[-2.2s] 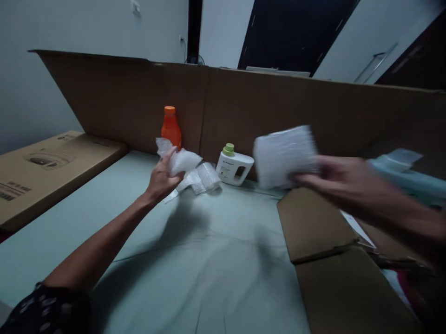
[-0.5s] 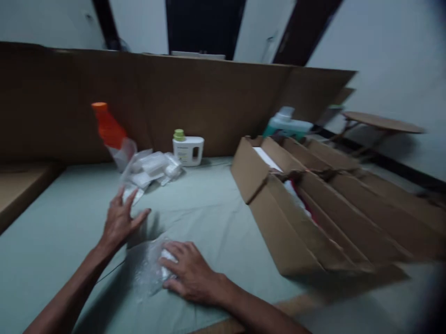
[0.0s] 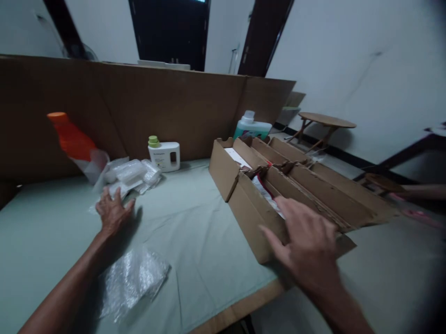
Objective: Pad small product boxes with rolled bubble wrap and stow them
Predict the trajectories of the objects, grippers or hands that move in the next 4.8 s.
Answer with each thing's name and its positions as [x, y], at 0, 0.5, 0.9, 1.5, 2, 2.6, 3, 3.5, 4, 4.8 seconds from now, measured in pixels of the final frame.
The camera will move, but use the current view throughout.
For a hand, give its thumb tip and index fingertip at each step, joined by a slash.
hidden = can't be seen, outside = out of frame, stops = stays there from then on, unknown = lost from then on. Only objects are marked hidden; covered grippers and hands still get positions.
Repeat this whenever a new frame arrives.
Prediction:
square bubble wrap sheet: [132, 280] [132, 280] [132, 280] [132, 280] [124, 284] [161, 240] [163, 246] [164, 289] outside [166, 280]
cardboard box with red and white pouch: [263, 213] [225, 238] [166, 214] [152, 196] [147, 192] stops
left hand: [135, 198]/[123, 189] [146, 254]/[148, 239] [119, 256]/[109, 231] [123, 229]/[118, 211] [95, 290]/[95, 274] [116, 293]/[116, 267] [150, 277]/[153, 256] [135, 308]/[139, 302] [119, 300]/[119, 278] [121, 277]/[113, 258]
right hand: [265, 227]/[266, 208] [242, 261]/[226, 269] [205, 226]/[189, 223] [177, 207]/[177, 201] [157, 277]/[143, 260] [171, 249]/[171, 249] [175, 227]/[179, 213] [189, 251]/[194, 253] [182, 273]/[176, 261] [168, 232]/[163, 224]

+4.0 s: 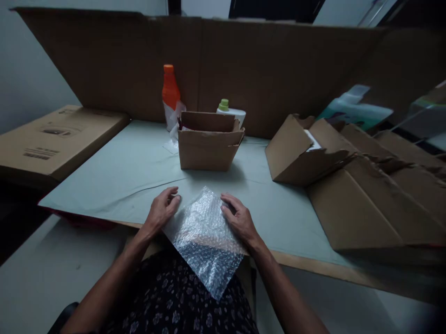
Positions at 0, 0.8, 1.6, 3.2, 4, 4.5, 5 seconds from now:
square bubble wrap sheet: [207, 239] [207, 206] [209, 201] [209, 201] [206, 204] [210, 199] [209, 202]
cardboard box with red and white pouch: [208, 144] [208, 144] [218, 142] [214, 139] stops
left hand: [181, 196]/[180, 189] [180, 190]/[177, 178] [193, 164]/[193, 155] [191, 169]/[190, 150] [179, 226]/[190, 211] [187, 192]/[182, 197] [186, 194]/[182, 193]
right hand: [221, 207]/[218, 199] [217, 178]/[215, 171] [225, 164]/[230, 162] [230, 175]/[234, 162] [235, 220]/[226, 220] [232, 207]/[232, 196] [231, 201]/[233, 198]

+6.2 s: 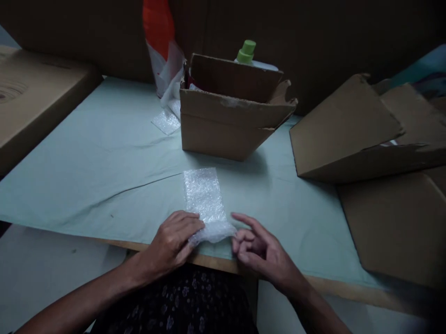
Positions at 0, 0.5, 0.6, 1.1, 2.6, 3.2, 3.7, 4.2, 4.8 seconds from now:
square bubble wrap sheet: [206, 208] [208, 204] [207, 203] [207, 202] [211, 224] [222, 220] [252, 208] [216, 119] [216, 144]
cardboard box with red and white pouch: [230, 113] [230, 113] [230, 113] [230, 113] [230, 113] [230, 113] [236, 114] [239, 109] [238, 107]
left hand: [194, 234]/[208, 226] [194, 221]/[199, 219] [194, 217]/[198, 212] [194, 211]/[194, 215] [197, 213]/[198, 207] [215, 202]/[222, 175] [216, 130]/[222, 132] [215, 118]/[222, 120] [205, 107]/[189, 62]
right hand: [237, 249]/[231, 218] [220, 217]/[215, 204] [220, 216]/[215, 204] [220, 213]/[215, 201] [222, 219]/[217, 212] [227, 220]/[228, 221] [269, 209]/[261, 206] [228, 127]/[229, 130] [322, 93]/[319, 95]

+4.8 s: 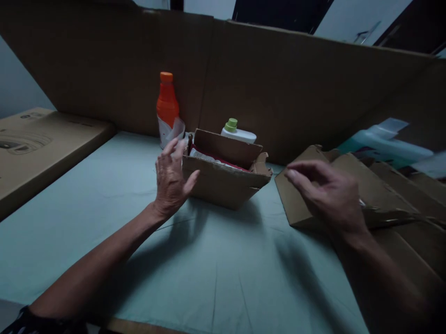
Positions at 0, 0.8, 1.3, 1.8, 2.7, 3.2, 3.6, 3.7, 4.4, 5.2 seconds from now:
square bubble wrap sheet: [209, 195] [209, 243] [209, 221] [111, 212] hidden hidden hidden hidden hidden hidden
cardboard box with red and white pouch: [224, 173] [216, 236] [217, 218] [104, 208] [3, 133] [52, 117] [63, 107] stops
cardboard box with white carton: [324, 190] [324, 190] [324, 190] [324, 190] [324, 190] [324, 190] [324, 190] [324, 190] [324, 190] [230, 215]
left hand: [198, 169]/[187, 142] [165, 275]/[150, 236] unknown
right hand: [283, 170]/[282, 169] [255, 244]/[249, 224] [232, 240]/[236, 227] [143, 213]/[154, 199] [60, 137]/[76, 120] [76, 145]/[84, 127] [96, 139]/[98, 125] [103, 145]/[103, 134] [270, 184]/[274, 167] [325, 228]/[313, 218]

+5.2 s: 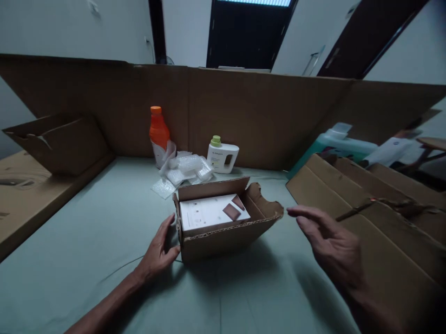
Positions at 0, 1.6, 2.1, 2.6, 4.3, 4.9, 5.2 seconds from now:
cardboard box with white carton: [223, 221] [222, 214] [222, 214] [222, 217] [211, 190] stops
long bubble wrap strip: [190, 166] [191, 165] [116, 193] [194, 267] hidden [179, 244] [194, 255]
left hand: [179, 241]/[174, 213] [191, 161]/[186, 164] [109, 202]/[111, 195] [182, 262]/[174, 267] [155, 295]/[167, 288] [178, 277]/[183, 280] [183, 284]/[186, 278]

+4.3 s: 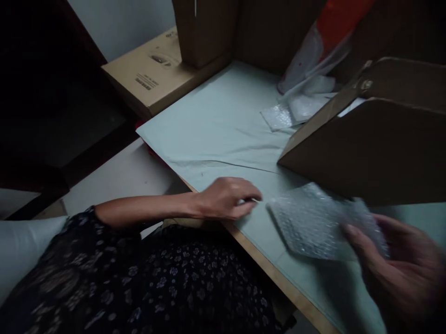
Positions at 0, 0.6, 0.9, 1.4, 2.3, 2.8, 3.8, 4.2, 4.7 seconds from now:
long bubble wrap strip: hidden [296, 186] [322, 206] [296, 204] [268, 207] [298, 222] [292, 219] [288, 219] [293, 275]
left hand: [251, 203]/[260, 206] [309, 208]/[300, 214] [313, 218]/[311, 216] [304, 209]/[300, 208] [247, 193]/[239, 183] [250, 181]/[252, 165] [270, 234]/[293, 216] [230, 188]/[230, 173] [268, 174]/[273, 175]

